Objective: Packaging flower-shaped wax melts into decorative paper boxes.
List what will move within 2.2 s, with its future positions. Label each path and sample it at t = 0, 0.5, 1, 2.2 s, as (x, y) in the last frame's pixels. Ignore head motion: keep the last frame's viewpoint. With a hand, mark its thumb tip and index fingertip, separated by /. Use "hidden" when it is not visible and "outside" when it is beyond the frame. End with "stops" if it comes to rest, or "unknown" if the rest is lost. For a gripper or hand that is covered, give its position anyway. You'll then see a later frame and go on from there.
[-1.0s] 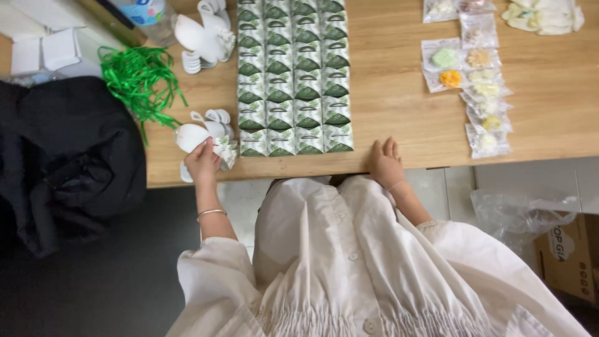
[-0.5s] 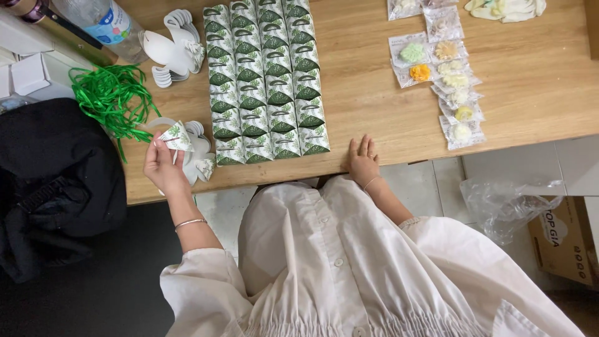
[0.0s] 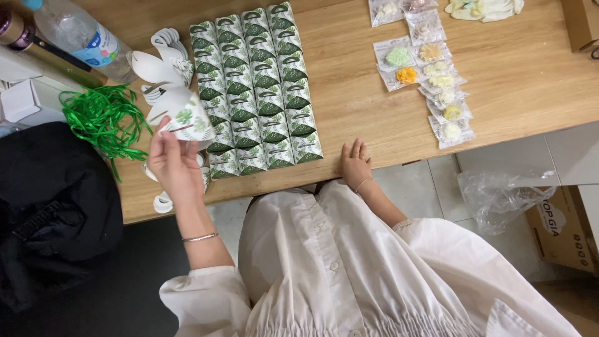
white petal-shaped paper box blank with leaf print: (183, 116) (344, 126) (344, 140) (349, 118)
left hand: (165, 134)/(166, 118) (349, 154)/(357, 148) (353, 165)/(353, 163) (343, 121)/(338, 107)
right hand: (338, 167)/(346, 143) (374, 132)/(363, 132) (358, 147)/(365, 138) (403, 92)/(399, 93)

